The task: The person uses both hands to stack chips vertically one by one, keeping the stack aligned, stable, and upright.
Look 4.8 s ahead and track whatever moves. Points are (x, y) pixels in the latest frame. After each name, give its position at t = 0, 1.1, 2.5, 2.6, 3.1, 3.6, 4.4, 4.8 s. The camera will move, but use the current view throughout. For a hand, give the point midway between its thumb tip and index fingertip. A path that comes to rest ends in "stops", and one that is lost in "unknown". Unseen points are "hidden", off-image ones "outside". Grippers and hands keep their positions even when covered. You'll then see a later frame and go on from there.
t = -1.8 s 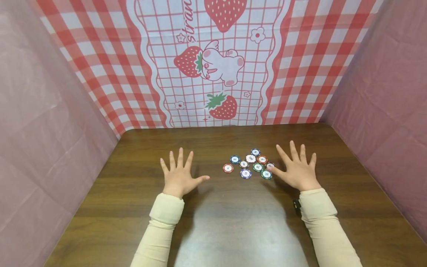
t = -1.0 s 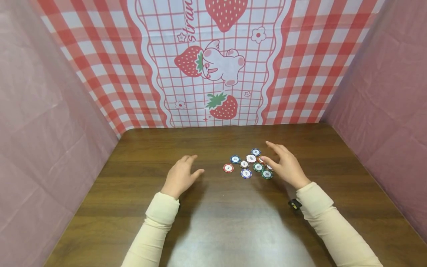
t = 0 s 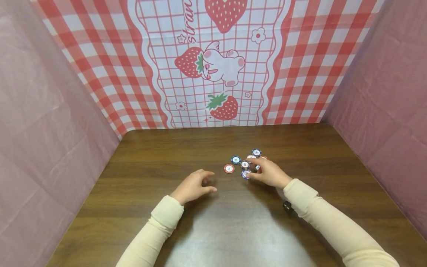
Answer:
purple-blue poker chip: (246, 175) (246, 175) (242, 177) (241, 178) (236, 182) (230, 187) (224, 192) (223, 192)
left hand: (220, 181) (222, 190) (224, 188) (225, 189) (226, 188) (228, 188) (227, 192) (226, 193)
right hand: (250, 168) (248, 175) (247, 178) (246, 179) (241, 182) (235, 187) (230, 192) (227, 194)

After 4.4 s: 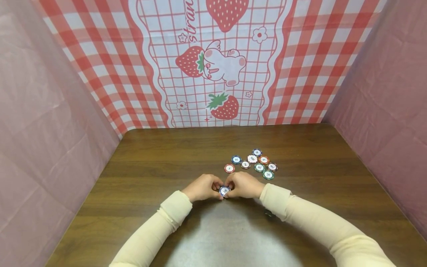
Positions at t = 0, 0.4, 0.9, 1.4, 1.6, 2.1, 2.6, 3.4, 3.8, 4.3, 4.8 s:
right hand: (230, 191) (227, 194) (229, 195) (233, 178) (236, 174) (240, 165) (234, 164) (233, 167) stops

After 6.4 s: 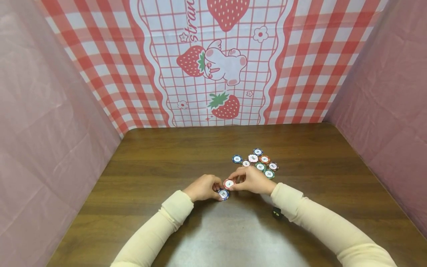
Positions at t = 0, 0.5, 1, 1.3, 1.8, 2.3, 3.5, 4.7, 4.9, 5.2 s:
red poker chip: (229, 184) (226, 191) stops
right hand: (233, 184) (230, 191) (228, 191) (227, 191) (226, 193) (227, 193) (237, 177) (274, 167) (273, 170) (272, 172)

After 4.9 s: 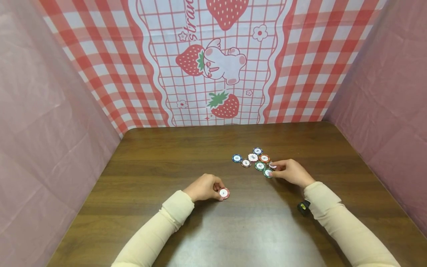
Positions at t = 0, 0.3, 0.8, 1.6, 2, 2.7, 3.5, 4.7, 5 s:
green poker chip: (268, 173) (268, 173) (268, 173) (269, 174) (270, 174) (263, 166) (250, 162) (227, 182) (226, 185)
right hand: (273, 169) (272, 171) (271, 172) (272, 175) (273, 176) (268, 166) (254, 163) (231, 181) (229, 185)

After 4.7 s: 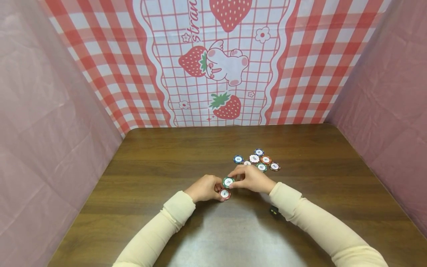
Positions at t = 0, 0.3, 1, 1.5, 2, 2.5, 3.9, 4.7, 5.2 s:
green poker chip: (228, 182) (227, 186) (224, 191) stops
right hand: (232, 182) (230, 186) (228, 191) (228, 192) (228, 193) (231, 188) (272, 160) (277, 166) (277, 167)

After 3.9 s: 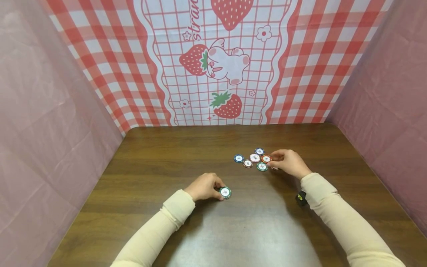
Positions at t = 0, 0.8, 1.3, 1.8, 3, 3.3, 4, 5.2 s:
black poker chip: (275, 168) (275, 166) (275, 166) (275, 166) (263, 161) (258, 162) (241, 174) (228, 190)
right hand: (272, 160) (278, 166) (278, 166) (279, 168) (267, 162) (262, 162) (246, 175) (233, 190)

